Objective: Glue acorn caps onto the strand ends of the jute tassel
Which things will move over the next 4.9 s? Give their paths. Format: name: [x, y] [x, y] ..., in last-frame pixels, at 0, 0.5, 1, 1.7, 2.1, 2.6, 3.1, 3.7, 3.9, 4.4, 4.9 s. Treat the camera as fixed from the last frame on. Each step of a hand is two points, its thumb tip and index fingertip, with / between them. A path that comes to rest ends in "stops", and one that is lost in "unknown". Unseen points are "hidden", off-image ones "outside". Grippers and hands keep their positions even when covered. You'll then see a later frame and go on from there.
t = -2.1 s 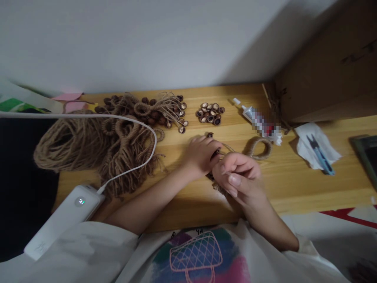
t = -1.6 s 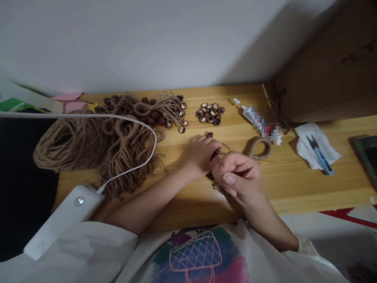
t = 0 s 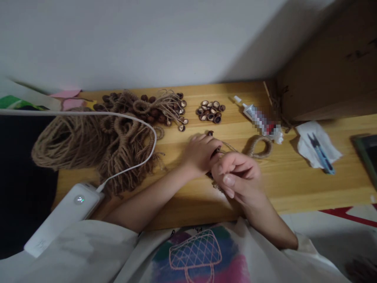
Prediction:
right hand: [222, 179]/[220, 173] [229, 172]/[221, 175] [219, 179]/[219, 177] [212, 180]/[218, 178] [221, 179]/[221, 177] [222, 181]/[221, 176] [219, 184]/[219, 180] [224, 179]/[221, 179] [225, 178]/[222, 179] [227, 182]/[220, 183] [223, 186]/[222, 182]

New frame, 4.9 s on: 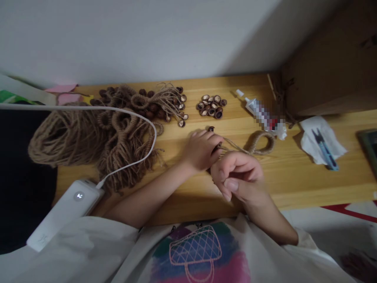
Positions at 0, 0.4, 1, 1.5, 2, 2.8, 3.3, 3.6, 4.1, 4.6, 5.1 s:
right hand: [224, 183]/[223, 179] [228, 177]/[220, 181] [218, 189]/[221, 183] [225, 182]/[220, 180] [227, 178]/[218, 179] [224, 179]/[224, 178] [228, 171]/[225, 176] [225, 176]/[223, 176] [225, 176]/[223, 175] [228, 172]/[225, 177] [232, 163]/[229, 173]

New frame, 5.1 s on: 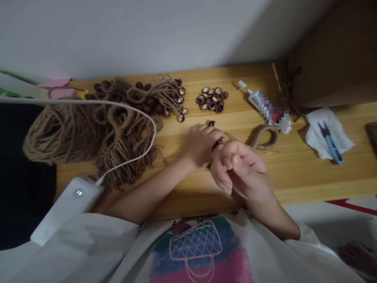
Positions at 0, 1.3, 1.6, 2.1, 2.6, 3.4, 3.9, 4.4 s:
right hand: [234, 159]/[230, 170] [229, 156]/[226, 172] [238, 147]/[219, 163] [224, 161]/[221, 166] [229, 156]/[231, 175] [369, 180]/outside [273, 195]/[267, 199] [253, 199]/[252, 201]

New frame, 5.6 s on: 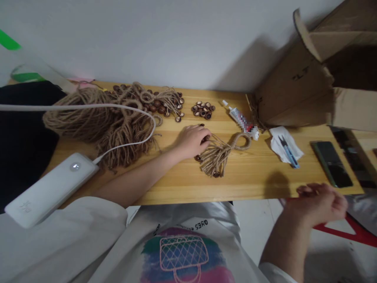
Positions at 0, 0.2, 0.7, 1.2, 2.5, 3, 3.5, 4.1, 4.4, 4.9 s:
right hand: [317, 179]/[314, 181] [264, 138]/[265, 143] [217, 117]/[206, 117] [208, 125]/[206, 127] [208, 129]/[205, 124] [207, 132]/[206, 129] [208, 134]/[208, 131] [207, 134]/[207, 131] stops

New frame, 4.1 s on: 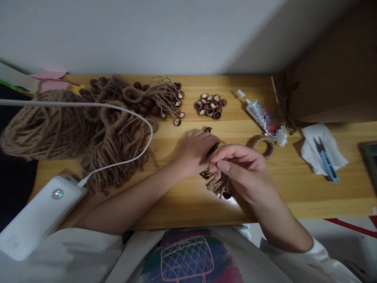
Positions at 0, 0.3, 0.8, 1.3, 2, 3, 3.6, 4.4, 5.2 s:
jute tassel with loop and acorn caps: [221, 181] [221, 181] [221, 181] [221, 181] [233, 175] [232, 175] [229, 174] [230, 173] [231, 169]
left hand: [221, 158]/[217, 147] [219, 157]/[217, 146] [221, 158]/[216, 147] [216, 150]/[216, 145] [214, 148]/[218, 143] [214, 147]/[217, 142] [214, 147]/[217, 143] [214, 147]/[216, 144] [222, 154]/[218, 144]
right hand: [216, 163]/[216, 161] [216, 163]/[215, 161] [215, 164]/[214, 163] [283, 124]/[272, 127] [229, 154]/[220, 152] [230, 152]/[220, 150] [226, 154]/[216, 151] [229, 151]/[219, 149] [250, 131]/[238, 130]

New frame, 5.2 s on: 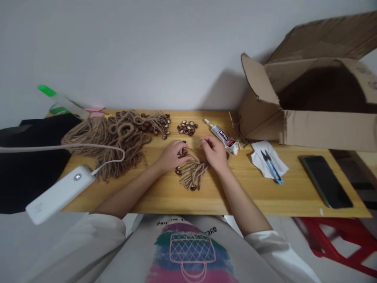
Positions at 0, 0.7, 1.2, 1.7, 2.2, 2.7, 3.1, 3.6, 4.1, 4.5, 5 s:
left hand: [191, 158]/[189, 150] [154, 192]/[157, 196] [176, 170]/[177, 160] [179, 172]/[181, 162] [179, 172]/[180, 163] [178, 170]/[179, 164] [171, 146]/[172, 145] [177, 129]/[181, 123] [187, 126]/[189, 124] [187, 122]/[188, 123] [200, 143]/[200, 142]
right hand: [203, 141]/[199, 141] [206, 141]/[207, 140] [193, 156]/[188, 154] [196, 160]/[189, 153] [205, 141]/[205, 136] [229, 125]/[222, 129] [217, 137]/[213, 139] [226, 139]/[221, 136] [229, 138]/[227, 134] [226, 140]/[228, 134] [223, 142]/[226, 134]

